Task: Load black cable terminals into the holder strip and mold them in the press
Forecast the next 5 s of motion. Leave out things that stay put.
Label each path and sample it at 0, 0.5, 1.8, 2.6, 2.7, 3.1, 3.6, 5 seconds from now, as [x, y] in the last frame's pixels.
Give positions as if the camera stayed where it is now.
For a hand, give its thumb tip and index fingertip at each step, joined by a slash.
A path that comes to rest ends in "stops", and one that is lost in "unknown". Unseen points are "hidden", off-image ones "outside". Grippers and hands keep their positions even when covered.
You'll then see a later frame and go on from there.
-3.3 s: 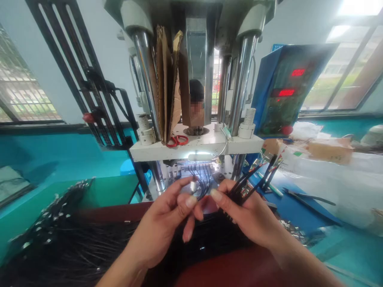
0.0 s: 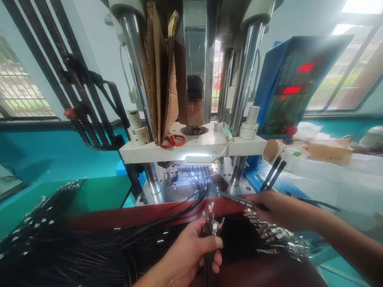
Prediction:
bunch of black cables with metal terminals: [210, 233] [203, 227] [210, 225] [210, 232] [210, 232] [211, 229] [211, 227] [208, 227]
metal holder strip: [242, 201] [221, 203] [223, 201] [225, 204] [225, 204] [221, 208] [218, 207] [220, 210]
left hand: [224, 243]/[221, 230] [219, 227]/[218, 226] [228, 223]/[228, 230] [222, 228]/[222, 222] [222, 227]/[221, 221] [227, 225]/[225, 228] [227, 229]/[226, 235] [224, 226]/[221, 228]
right hand: [256, 211]/[252, 209] [224, 197]/[215, 196] [230, 202]/[223, 194] [231, 200]/[222, 195] [230, 201]/[222, 196] [226, 205]/[218, 199] [225, 209]/[217, 200] [226, 208]/[217, 202]

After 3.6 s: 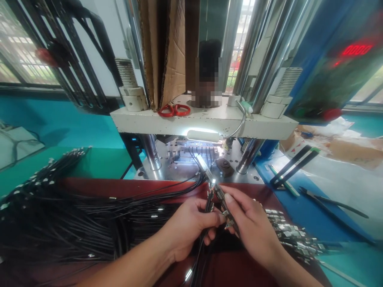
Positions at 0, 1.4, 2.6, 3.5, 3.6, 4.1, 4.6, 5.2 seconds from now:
bunch of black cables with metal terminals: [208, 214] [205, 212] [196, 218] [195, 223] [195, 224] [196, 223] [197, 224] [201, 229]
left hand: [227, 219]/[225, 224] [224, 214]/[220, 216] [211, 193]/[209, 194] [212, 201]/[214, 211] [212, 202]/[214, 212] [213, 200]/[214, 211] [214, 201]/[215, 211] [216, 196]/[209, 205]

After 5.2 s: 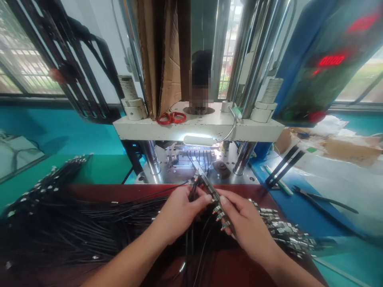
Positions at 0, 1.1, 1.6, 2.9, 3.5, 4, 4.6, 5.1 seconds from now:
metal holder strip: [215, 197] [215, 190] [215, 188] [211, 195] [213, 192] [212, 194] [209, 199] [212, 195]
left hand: [211, 195]/[205, 205] [201, 197]/[195, 200] [200, 190]/[200, 196] [207, 194]/[201, 209] [182, 187]/[186, 188] [200, 191]/[196, 205] [199, 193]/[194, 208] [175, 198]/[182, 195]
right hand: [222, 198]/[213, 189] [222, 199]/[214, 187] [222, 199]/[214, 187] [217, 206]/[210, 190] [220, 203]/[213, 188] [219, 205]/[210, 189] [216, 211]/[205, 193] [221, 207]/[213, 189]

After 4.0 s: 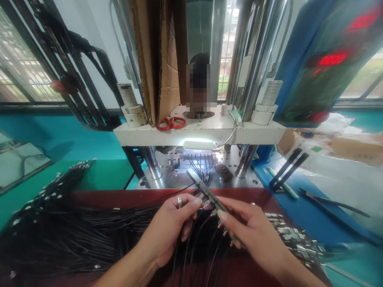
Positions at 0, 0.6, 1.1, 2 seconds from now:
metal holder strip: [214, 201] [211, 206] [214, 202] [209, 208]
left hand: [201, 198]/[198, 212] [201, 200]/[196, 215] [176, 206]/[184, 202] [194, 205]/[191, 216]
right hand: [221, 213]/[212, 195] [218, 219]/[207, 199] [224, 214]/[215, 194] [219, 222]/[209, 200]

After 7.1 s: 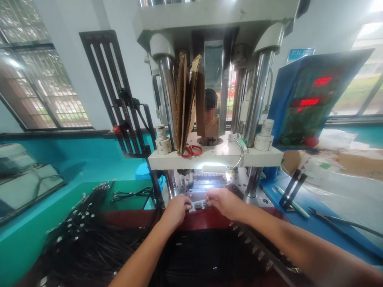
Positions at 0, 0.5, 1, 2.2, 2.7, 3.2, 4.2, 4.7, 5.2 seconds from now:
bunch of black cables with metal terminals: [230, 255] [230, 255] [231, 250] [210, 205] [210, 205] [213, 203] [209, 208] stops
metal holder strip: [259, 246] [259, 246] [261, 242] [211, 177] [210, 178] [211, 176] hidden hidden hidden
metal holder strip: [197, 209] [209, 203] [241, 212] stops
left hand: [189, 208]/[193, 208] [189, 209]/[192, 204] [225, 212]/[233, 209] [197, 170]/[196, 170] unknown

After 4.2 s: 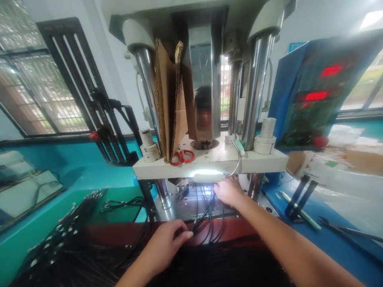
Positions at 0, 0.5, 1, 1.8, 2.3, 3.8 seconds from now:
left hand: [191, 231]/[188, 236] [189, 219]/[190, 224] [185, 220]/[188, 223] [199, 186]/[205, 180] [201, 187]/[206, 180] [197, 188]/[203, 180]
right hand: [215, 185]/[218, 184] [213, 184]/[216, 182] [207, 176]/[207, 170] [209, 182]/[211, 179] [213, 182]/[213, 178] [213, 185]/[213, 182]

